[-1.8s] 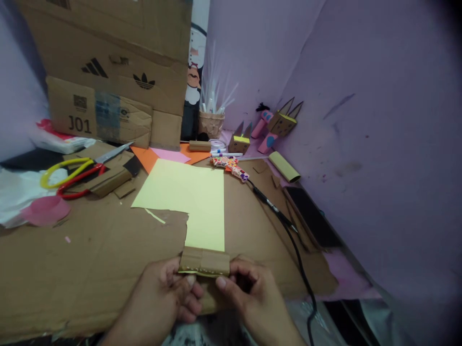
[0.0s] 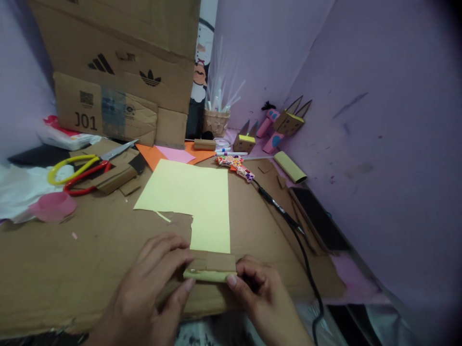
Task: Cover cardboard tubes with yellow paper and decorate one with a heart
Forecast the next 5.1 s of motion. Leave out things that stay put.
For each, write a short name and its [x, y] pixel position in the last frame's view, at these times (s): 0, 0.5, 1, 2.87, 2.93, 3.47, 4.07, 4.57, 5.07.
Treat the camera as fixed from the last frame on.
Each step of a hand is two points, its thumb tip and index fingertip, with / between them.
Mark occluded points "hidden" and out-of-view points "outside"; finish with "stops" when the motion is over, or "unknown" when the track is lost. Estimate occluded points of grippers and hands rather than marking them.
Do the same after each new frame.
yellow paper sheet: [192, 194] [198, 214] [192, 198] [180, 258] [183, 260] [189, 263] [204, 282] [193, 278] [194, 276]
left hand: [186, 273]/[193, 263] [216, 186]/[218, 180] [208, 176]/[211, 171] unknown
right hand: [229, 275]/[240, 295] [229, 274]/[237, 291] [230, 277]/[239, 292] [230, 234]/[231, 245] [231, 234]/[233, 245] [241, 235]/[245, 247] [243, 241]/[237, 260] [238, 236]/[234, 253] [230, 238]/[232, 254]

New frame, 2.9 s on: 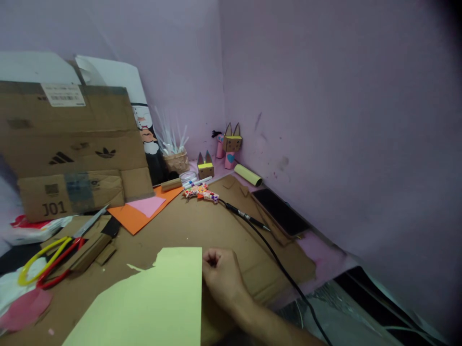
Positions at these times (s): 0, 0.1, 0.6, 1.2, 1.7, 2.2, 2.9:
yellow paper sheet: [152, 308] [154, 308] [151, 308] [163, 320] [156, 321] [158, 319] [149, 320]
right hand: [199, 263]/[200, 273] [198, 262]/[201, 272] [196, 261]/[203, 271] [195, 267]/[194, 287] [190, 264]/[192, 281] [182, 269]/[190, 283] [182, 272]/[169, 279]

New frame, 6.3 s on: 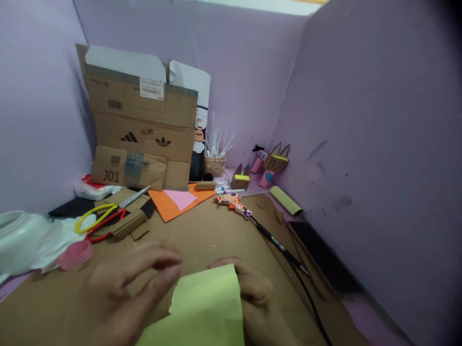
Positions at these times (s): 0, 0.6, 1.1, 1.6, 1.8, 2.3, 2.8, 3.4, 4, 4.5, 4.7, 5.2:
yellow paper sheet: [202, 317] [197, 323] [198, 323] [187, 308] [189, 303] [204, 267] [211, 265] [196, 296] [201, 293] [193, 268] [192, 265] [185, 276]
cardboard tube: hidden hidden [208, 272] [211, 246] [208, 236] hidden hidden hidden hidden [183, 207] [183, 212] [182, 226]
left hand: [181, 266]/[182, 259] [202, 266]/[213, 254] [211, 273]/[228, 265] [213, 238]/[233, 247] [208, 228]/[218, 241] [180, 193]/[197, 210] [178, 199]/[192, 215] [180, 207]/[194, 214] [194, 214]/[203, 230] [191, 219]/[192, 205] [192, 222]/[188, 207] [189, 242]/[202, 220]
right hand: [218, 295]/[207, 298] [215, 293]/[204, 313] [213, 291]/[200, 315] [214, 265]/[208, 285] [212, 255]/[204, 256] [235, 240]/[223, 235] [231, 235]/[232, 234] [185, 207]/[186, 213] [205, 203]/[199, 213] [194, 219]/[197, 201] [187, 228]/[188, 212] [189, 228]/[191, 233]

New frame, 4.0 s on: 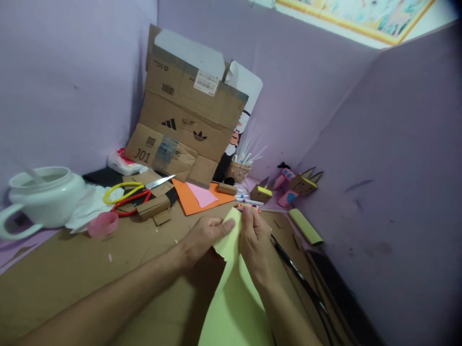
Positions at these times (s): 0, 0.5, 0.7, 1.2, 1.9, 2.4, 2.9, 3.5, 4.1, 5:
yellow paper sheet: [233, 303] [239, 277] [239, 273] [234, 283] [232, 279] [235, 279] [204, 278] [180, 262] [182, 268] [182, 268]
cardboard tube: hidden [231, 208] [232, 214] [231, 228] [234, 223] [234, 222] [234, 209] [242, 207] [235, 216] [231, 214]
left hand: [235, 218]/[237, 236] [235, 223]/[232, 208] [233, 225]/[229, 209] [236, 247]/[244, 226] [237, 237]/[245, 223] [237, 236]/[243, 220] [224, 209]/[230, 205] [216, 196]/[215, 199] [228, 219]/[230, 221] [224, 214]/[220, 220]
right hand: [245, 209]/[232, 217] [249, 226]/[255, 208] [241, 234]/[249, 218] [243, 234]/[247, 241] [241, 233]/[241, 237] [245, 231]/[242, 235] [244, 221]/[244, 224] [251, 213]/[247, 216] [233, 224]/[229, 217] [240, 217]/[229, 219]

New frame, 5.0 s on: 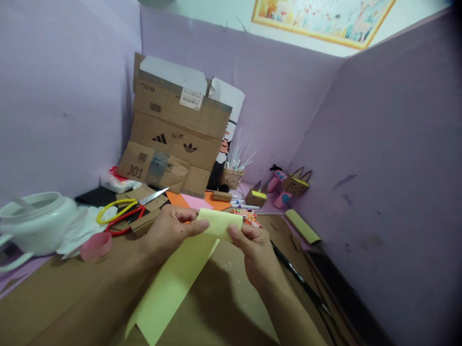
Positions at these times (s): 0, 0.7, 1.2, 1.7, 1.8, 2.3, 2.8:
yellow paper sheet: [173, 284] [173, 283] [185, 274] [193, 267] [192, 262] [178, 266] [181, 283]
cardboard tube: [220, 223] [240, 237] [246, 232] [251, 229] [249, 231] [233, 245] [240, 264]
left hand: [213, 224]/[210, 230] [210, 218]/[217, 221] [196, 201]/[194, 206] [204, 220]/[191, 192] [200, 217]/[191, 190] [184, 204]/[180, 190] [148, 202]/[151, 196]
right hand: [228, 226]/[218, 228] [222, 257]/[224, 212] unknown

